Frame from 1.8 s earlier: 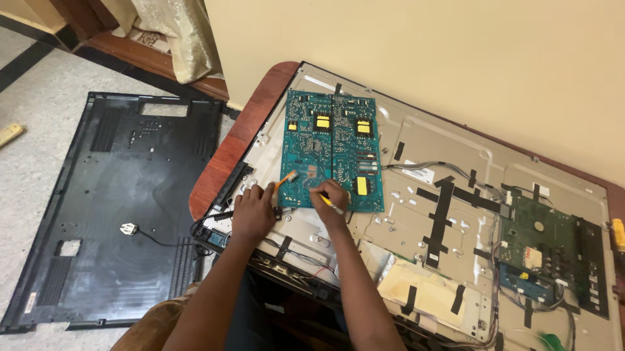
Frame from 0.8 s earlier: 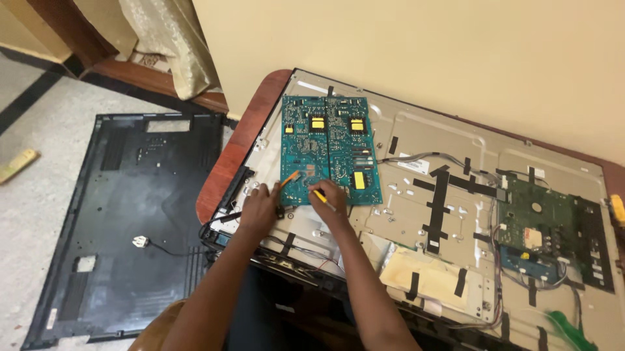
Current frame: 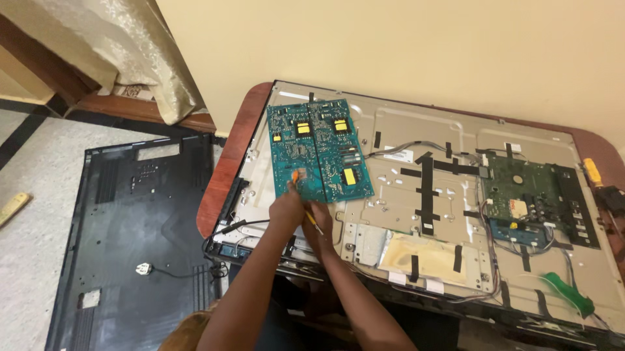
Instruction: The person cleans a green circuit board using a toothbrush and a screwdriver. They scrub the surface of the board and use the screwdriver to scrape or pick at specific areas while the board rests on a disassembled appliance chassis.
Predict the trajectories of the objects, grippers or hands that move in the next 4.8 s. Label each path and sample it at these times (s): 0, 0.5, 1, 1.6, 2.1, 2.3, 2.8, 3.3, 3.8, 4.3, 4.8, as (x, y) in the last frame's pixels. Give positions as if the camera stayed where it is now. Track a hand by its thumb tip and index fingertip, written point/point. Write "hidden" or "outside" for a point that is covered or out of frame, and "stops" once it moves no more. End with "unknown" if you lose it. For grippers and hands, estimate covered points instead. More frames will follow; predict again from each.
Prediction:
left hand: (300, 203)/(286, 180) (297, 199)/(282, 181) (308, 200)/(299, 187) (305, 199)/(297, 185) (302, 198)/(295, 187) (304, 200)/(295, 190) (299, 197)/(293, 187) (301, 206)/(291, 188) (294, 209)/(289, 188) (294, 213)/(283, 192) (294, 206)/(283, 187)
right hand: (301, 210)/(300, 207) (297, 213)/(299, 212) (300, 214)/(303, 205) (297, 218)/(299, 208) (296, 218)/(299, 205) (296, 220)/(299, 207) (298, 215)/(300, 208) (300, 214)/(300, 207) (309, 210)/(310, 201) (315, 205)/(316, 196) (311, 209)/(312, 197)

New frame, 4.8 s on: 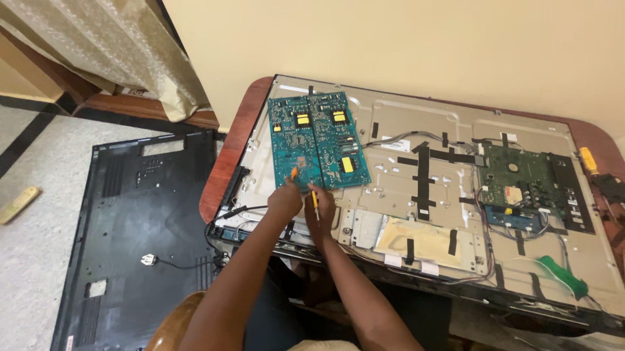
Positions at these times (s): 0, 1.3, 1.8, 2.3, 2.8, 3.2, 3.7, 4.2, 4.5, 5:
orange toothbrush: (292, 178) (296, 183) (294, 176) (297, 172) (292, 175) (294, 167) (298, 164) (294, 166) stops
left hand: (292, 197)/(282, 180) (302, 199)/(290, 182) (296, 193)/(288, 180) (308, 196)/(293, 180) (297, 188)/(290, 176) (295, 177)/(291, 172) (309, 190)/(299, 168) (297, 184)/(292, 166) (300, 184)/(292, 169) (303, 184)/(293, 170)

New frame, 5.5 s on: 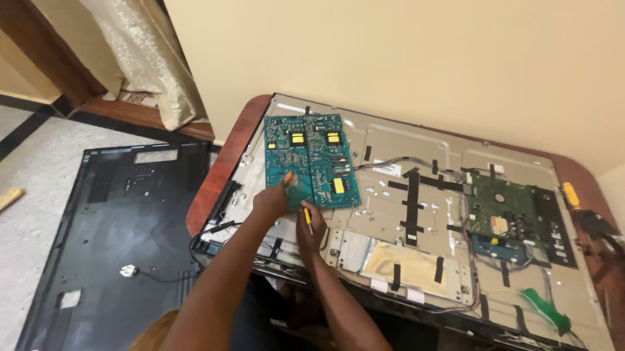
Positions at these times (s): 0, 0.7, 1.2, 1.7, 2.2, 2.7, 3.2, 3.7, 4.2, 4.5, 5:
orange toothbrush: (284, 182) (285, 184) (278, 188) (274, 178) (268, 171) stops
small yellow screwdriver: (308, 216) (307, 218) (309, 219) (326, 222) (314, 170) (310, 165) stops
left hand: (282, 195)/(279, 183) (282, 196)/(282, 195) (271, 198)/(270, 194) (265, 198)/(266, 181) (264, 194)/(264, 173) (265, 186)/(264, 169) (268, 186)/(266, 170) stops
right hand: (302, 210)/(304, 202) (300, 214)/(301, 206) (299, 212)/(301, 203) (322, 202)/(323, 196) (297, 176)/(297, 172) stops

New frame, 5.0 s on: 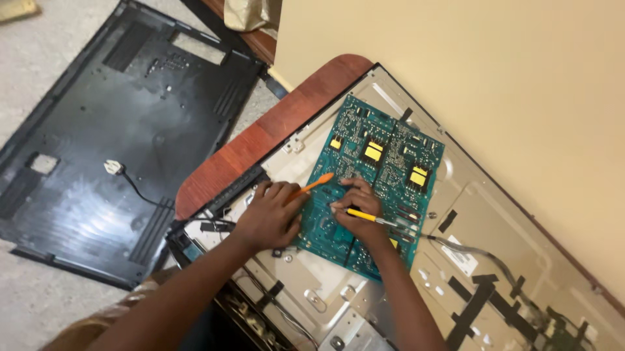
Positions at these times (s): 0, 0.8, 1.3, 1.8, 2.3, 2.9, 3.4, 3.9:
orange toothbrush: (308, 188) (304, 193) (304, 189) (305, 184) (305, 185) (304, 184) (295, 187) (305, 192)
small yellow screwdriver: (363, 215) (361, 218) (360, 217) (357, 214) (358, 212) (365, 212) (354, 204) (359, 239)
left hand: (298, 218)/(306, 192) (294, 219)/(303, 193) (294, 220)/(304, 193) (294, 219)/(306, 194) (294, 221)/(304, 196) (291, 215)/(301, 188) (286, 218)/(298, 193) (285, 214)/(295, 197)

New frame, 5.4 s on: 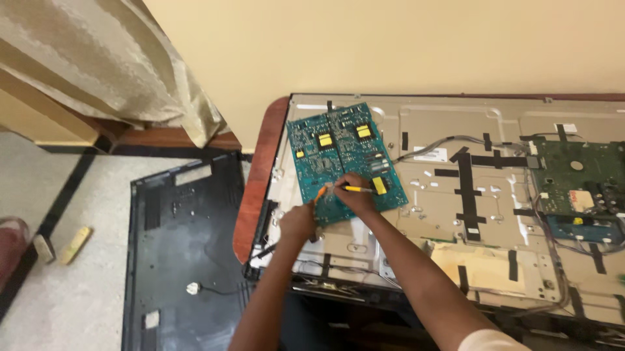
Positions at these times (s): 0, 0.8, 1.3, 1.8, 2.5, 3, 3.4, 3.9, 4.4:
orange toothbrush: (316, 199) (296, 193) (295, 191) (286, 192) stops
small yellow screwdriver: (354, 188) (354, 209) (343, 213) (343, 215) (340, 211) (340, 211) (340, 212) (343, 213) (346, 211)
left hand: (315, 224)/(312, 212) (300, 224)/(288, 196) (298, 217)/(293, 193) (297, 210)/(285, 192) stops
right hand: (336, 189)/(340, 187) (340, 201)/(337, 195) (329, 206)/(336, 202) (331, 206)/(333, 202) (330, 205)/(332, 202) (331, 205)/(330, 201) (331, 203)/(332, 201) (332, 204)/(334, 203) (339, 204)/(337, 198)

